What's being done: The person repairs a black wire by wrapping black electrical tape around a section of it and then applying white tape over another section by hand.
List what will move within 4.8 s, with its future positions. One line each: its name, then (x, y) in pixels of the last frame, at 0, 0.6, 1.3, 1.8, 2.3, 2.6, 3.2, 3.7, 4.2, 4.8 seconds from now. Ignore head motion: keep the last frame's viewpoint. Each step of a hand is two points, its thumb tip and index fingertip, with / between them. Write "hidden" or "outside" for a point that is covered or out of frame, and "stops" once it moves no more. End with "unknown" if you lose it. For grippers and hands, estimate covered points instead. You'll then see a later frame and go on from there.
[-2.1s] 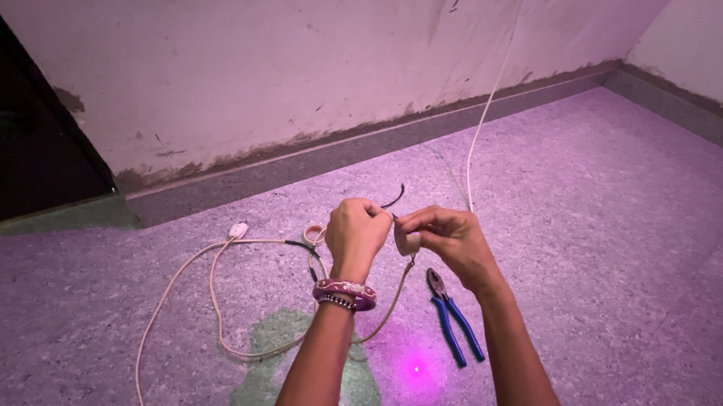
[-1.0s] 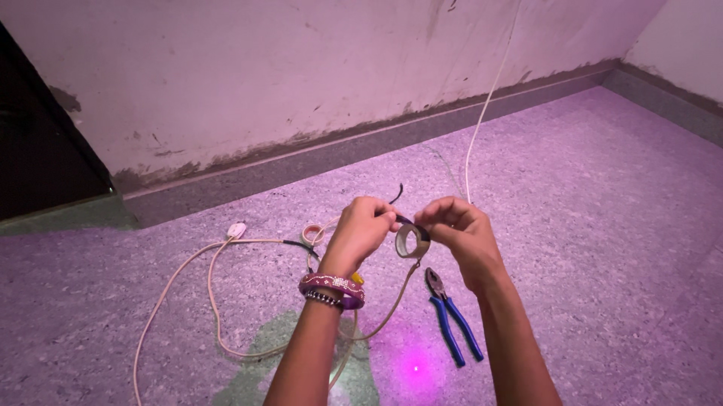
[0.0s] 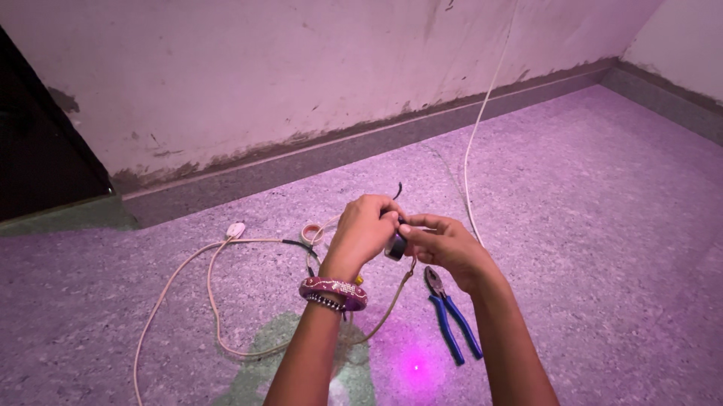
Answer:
black electrical tape roll: (395, 245) (410, 231) (419, 222) (417, 218) (420, 212) (413, 225) (372, 227) (386, 242) (396, 239) (391, 237)
white cable with black taped sections: (400, 221) (401, 224) (405, 227) (394, 221) (386, 214) (386, 214) (381, 207) (389, 213) (397, 210) (390, 207)
left hand: (396, 214)/(400, 216) (410, 213)/(394, 224) (406, 227)/(394, 228) (389, 215)/(379, 222) (381, 205)/(373, 221) (379, 201)/(375, 218) (373, 189)/(370, 205) (369, 173)/(388, 204) (337, 178)/(345, 197) (399, 210)/(400, 217)
right hand: (405, 231)/(400, 226) (414, 237)/(418, 209) (418, 218)/(424, 208) (435, 213)/(440, 207) (431, 221)/(431, 201) (417, 248)/(414, 210) (406, 258)/(402, 249) (399, 222)/(398, 224) (408, 225)/(409, 224) (403, 230)/(402, 220)

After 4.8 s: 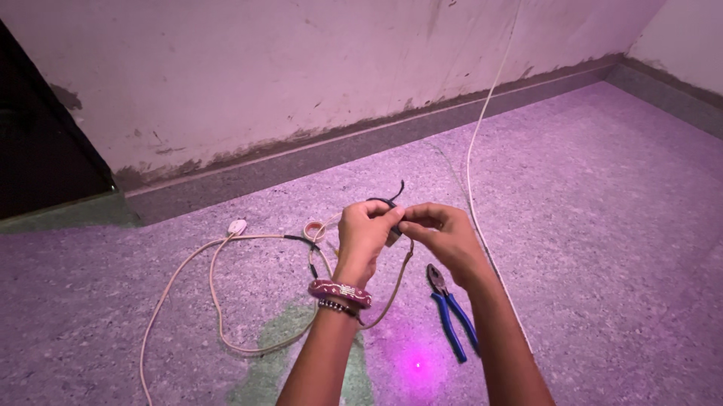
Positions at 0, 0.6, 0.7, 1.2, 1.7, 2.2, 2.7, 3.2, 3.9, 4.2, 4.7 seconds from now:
black electrical tape roll: (393, 235) (398, 233) (399, 233) (411, 222) (421, 212) (426, 202) (401, 222) (399, 235) stops
white cable with black taped sections: (392, 205) (396, 205) (396, 204) (388, 206) (384, 204) (383, 201) (376, 201) (385, 190) (388, 197) stops
left hand: (401, 208)/(402, 215) (404, 203)/(404, 214) (404, 201)/(404, 214) (395, 201)/(393, 215) (386, 197)/(388, 208) (380, 193)/(380, 203) (378, 195)/(376, 202) (394, 189)/(393, 197) (404, 204)/(401, 213) (401, 203)/(398, 209) (407, 213)/(406, 205)
right hand: (405, 228)/(404, 219) (409, 233)/(401, 229) (408, 233)/(401, 228) (418, 228)/(417, 217) (430, 219)/(431, 208) (436, 206)/(438, 197) (418, 225)/(409, 226) (408, 215)/(401, 207) (404, 238)/(411, 209) (401, 237)/(411, 208) (397, 240)/(401, 218)

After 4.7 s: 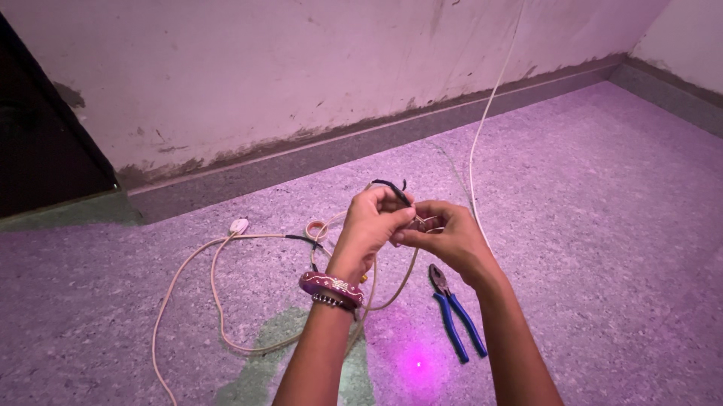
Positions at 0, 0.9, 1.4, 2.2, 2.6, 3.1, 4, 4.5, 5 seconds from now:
black electrical tape roll: (399, 236) (397, 231) (400, 221) (430, 207) (425, 216) (402, 238) (380, 264) stops
white cable with black taped sections: (395, 191) (393, 190) (397, 184) (329, 176) (337, 181) (340, 198) (318, 207) (335, 211) (356, 198)
left hand: (410, 211)/(409, 203) (405, 213)/(404, 197) (404, 202)/(407, 190) (347, 179)/(343, 181) (349, 181)/(346, 182) (361, 206)/(345, 199) (327, 217)/(319, 208) (349, 219)/(333, 211) (374, 221)/(360, 220)
right hand: (400, 238)/(404, 216) (410, 231)/(413, 216) (416, 226)/(406, 215) (423, 220)/(444, 221) (419, 234)/(429, 198) (395, 249)/(405, 227) (379, 274)/(388, 268) (364, 220)/(357, 227) (373, 200)/(368, 207)

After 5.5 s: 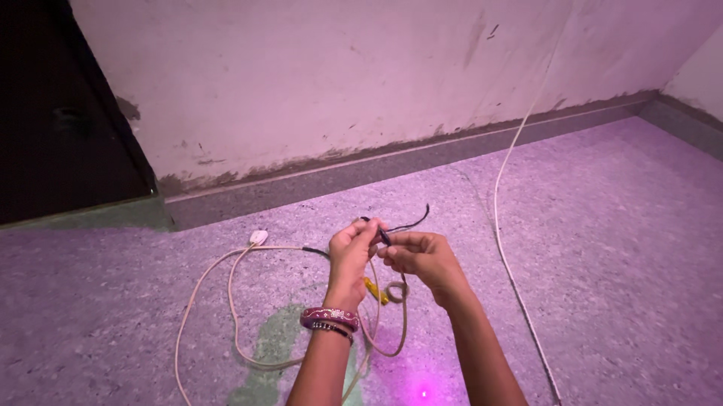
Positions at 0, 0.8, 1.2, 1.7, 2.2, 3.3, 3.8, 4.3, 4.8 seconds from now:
white cable with black taped sections: (381, 232) (385, 230) (383, 231) (381, 239) (380, 243) (353, 246) (350, 240) (354, 240) (344, 246)
white tape roll: (339, 246) (339, 246) (339, 246) (339, 246) (339, 246) (339, 246) (339, 248) (334, 233) (349, 222)
left hand: (373, 223)/(380, 226) (386, 226)/(389, 226) (383, 226)/(387, 229) (366, 214)/(377, 218) (376, 234)/(376, 239) (331, 256)/(333, 246) (330, 252)/(332, 251) (332, 236)/(332, 232) (343, 231)/(346, 224)
right hand: (392, 250)/(385, 241) (391, 243)/(384, 250) (385, 247)/(385, 255) (380, 254)/(381, 261) (381, 261)/(378, 255) (355, 266)/(362, 262) (350, 259)/(357, 270) (353, 257)/(357, 263) (361, 252)/(361, 254)

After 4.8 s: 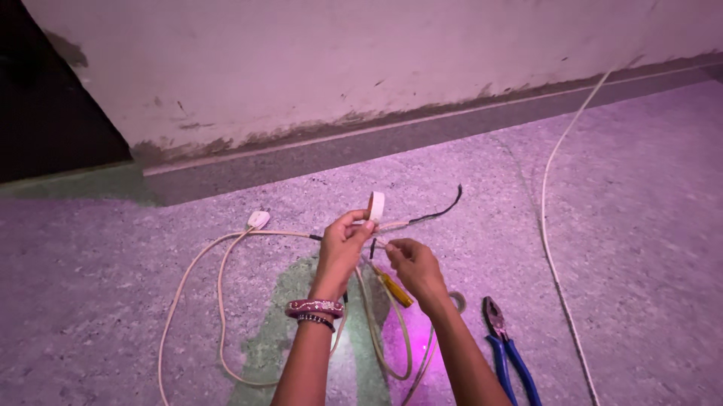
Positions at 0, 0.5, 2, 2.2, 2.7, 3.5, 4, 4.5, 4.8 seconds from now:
white cable with black taped sections: (373, 248) (342, 294) (342, 294) (342, 294) (342, 294) (342, 294) (342, 294) (340, 269) (343, 267)
white tape roll: (375, 208) (411, 217) (436, 227) (436, 225) (436, 225) (404, 239) (382, 247) (383, 259) (381, 266)
left hand: (370, 224)/(374, 214) (411, 235)/(406, 226) (434, 237)/(427, 228) (443, 239)/(432, 234) (438, 235)/(432, 232) (399, 239)/(397, 237) (334, 249)/(334, 245) (317, 293)/(314, 281) (331, 287)/(329, 289)
right hand: (389, 248)/(389, 249) (413, 241)/(411, 229) (441, 246)/(441, 231) (441, 247)/(439, 233) (441, 241)/(439, 227) (409, 247)/(411, 236) (390, 252)/(392, 245) (384, 274)/(382, 259) (385, 279)/(380, 264)

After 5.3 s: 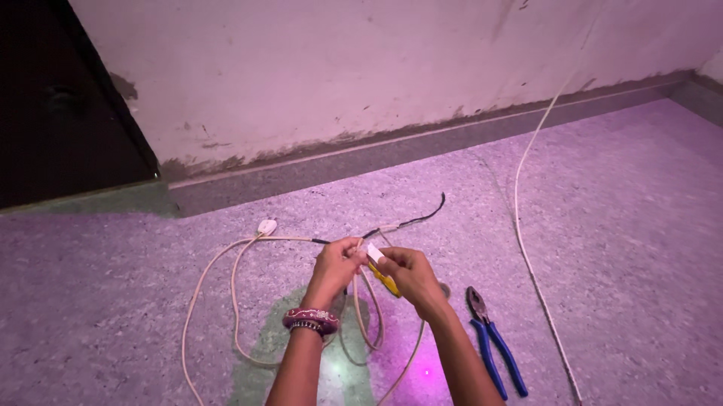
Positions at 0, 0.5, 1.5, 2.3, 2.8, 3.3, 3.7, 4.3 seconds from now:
white cable with black taped sections: (364, 238) (371, 256) (379, 248) (382, 245) (375, 252) (382, 257) (396, 251) (400, 245)
left hand: (365, 253)/(368, 246) (369, 261)/(371, 246) (367, 249)/(365, 249) (371, 247)/(370, 249) (365, 253)/(366, 256) (371, 258)/(374, 258) (376, 253)/(385, 258) (382, 246)/(390, 252)
right hand: (380, 260)/(372, 258) (382, 258)/(377, 259) (384, 261)/(382, 261) (379, 259)/(384, 252) (382, 264)/(390, 255) (378, 264)/(381, 265) (388, 255)/(387, 260) (396, 249)/(396, 251)

